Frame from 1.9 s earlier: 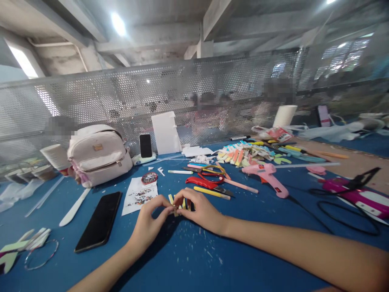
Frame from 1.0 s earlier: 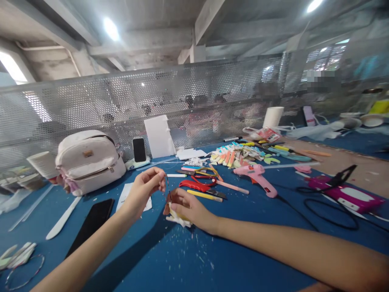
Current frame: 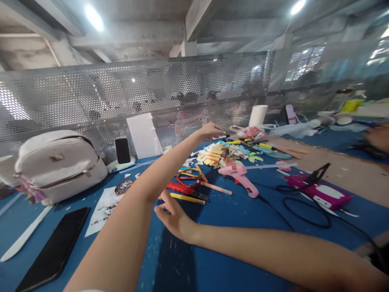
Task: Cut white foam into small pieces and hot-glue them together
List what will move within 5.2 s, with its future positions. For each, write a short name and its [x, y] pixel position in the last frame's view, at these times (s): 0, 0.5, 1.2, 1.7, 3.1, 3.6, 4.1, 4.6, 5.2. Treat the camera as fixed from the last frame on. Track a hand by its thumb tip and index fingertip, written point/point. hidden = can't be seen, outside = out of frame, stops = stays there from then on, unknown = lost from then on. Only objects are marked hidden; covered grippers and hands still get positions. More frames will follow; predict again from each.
white foam sheet with jagged edge: [176, 153] [176, 153] [176, 153] hidden [129, 278] [138, 260] [139, 268] [139, 263] [152, 259]
red utility knife: [184, 190] [184, 190] [184, 190] [184, 190] [174, 185] [174, 172] [203, 194] [229, 212] [210, 228]
left hand: [228, 129]/[226, 128] [178, 131]/[176, 130] [170, 157]/[170, 153] unknown
right hand: [156, 208]/[150, 193] [154, 218]/[139, 220] [151, 227]/[136, 237] [152, 237]/[139, 245] [172, 192]/[171, 184] [166, 180]/[165, 171] [191, 199]/[190, 197] [192, 216]/[190, 216] [181, 253]/[177, 246]

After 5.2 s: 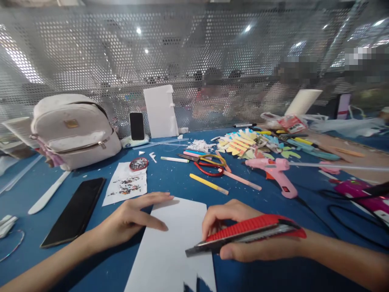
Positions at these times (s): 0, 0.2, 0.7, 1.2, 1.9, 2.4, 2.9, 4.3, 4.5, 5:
white foam sheet with jagged edge: [175, 247] [177, 247] [181, 242] stops
red utility knife: [250, 231] [252, 231] [254, 217] [237, 200] [242, 203] [242, 200] [242, 204] [254, 236] [250, 232] [264, 237]
small white foam triangle: [141, 152] [141, 152] [141, 152] [141, 152] [140, 156] [138, 160] [137, 202] [130, 226] stops
left hand: [151, 215]/[167, 230] [146, 217]/[169, 227] [150, 268]/[160, 204] outside/[176, 242] [148, 152]/[148, 147] [145, 157]/[148, 145] [133, 204]/[137, 180] outside/[172, 264] outside/[170, 263] outside/[174, 262]
right hand: [218, 257]/[207, 242] [219, 255]/[208, 243] [211, 216]/[207, 215] [205, 196]/[203, 198] [208, 198]/[204, 198] [209, 196]/[204, 198] [208, 200]/[204, 200] [211, 272]/[198, 253] [213, 283]/[198, 257] [213, 269]/[205, 255]

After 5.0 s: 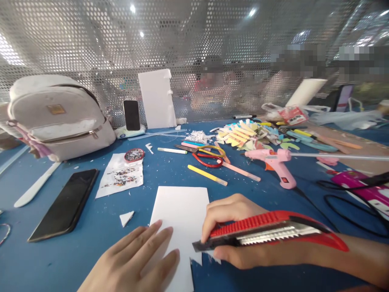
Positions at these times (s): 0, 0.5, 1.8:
red utility knife: [270, 230] [289, 265] [270, 236]
left hand: [171, 287]/[172, 253] [164, 271]/[176, 253] outside/[176, 249]
right hand: [214, 262]/[205, 247] [219, 274]/[207, 258] [209, 251]/[205, 236]

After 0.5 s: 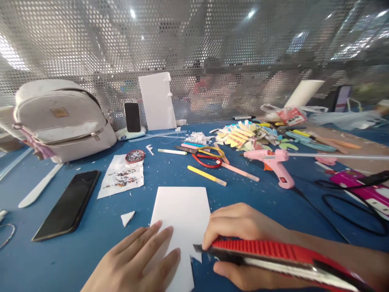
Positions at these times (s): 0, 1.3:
red utility knife: [283, 260] [265, 233]
left hand: [164, 268]/[175, 251] outside/[175, 248]
right hand: [216, 270]/[205, 255] [207, 248]/[203, 234]

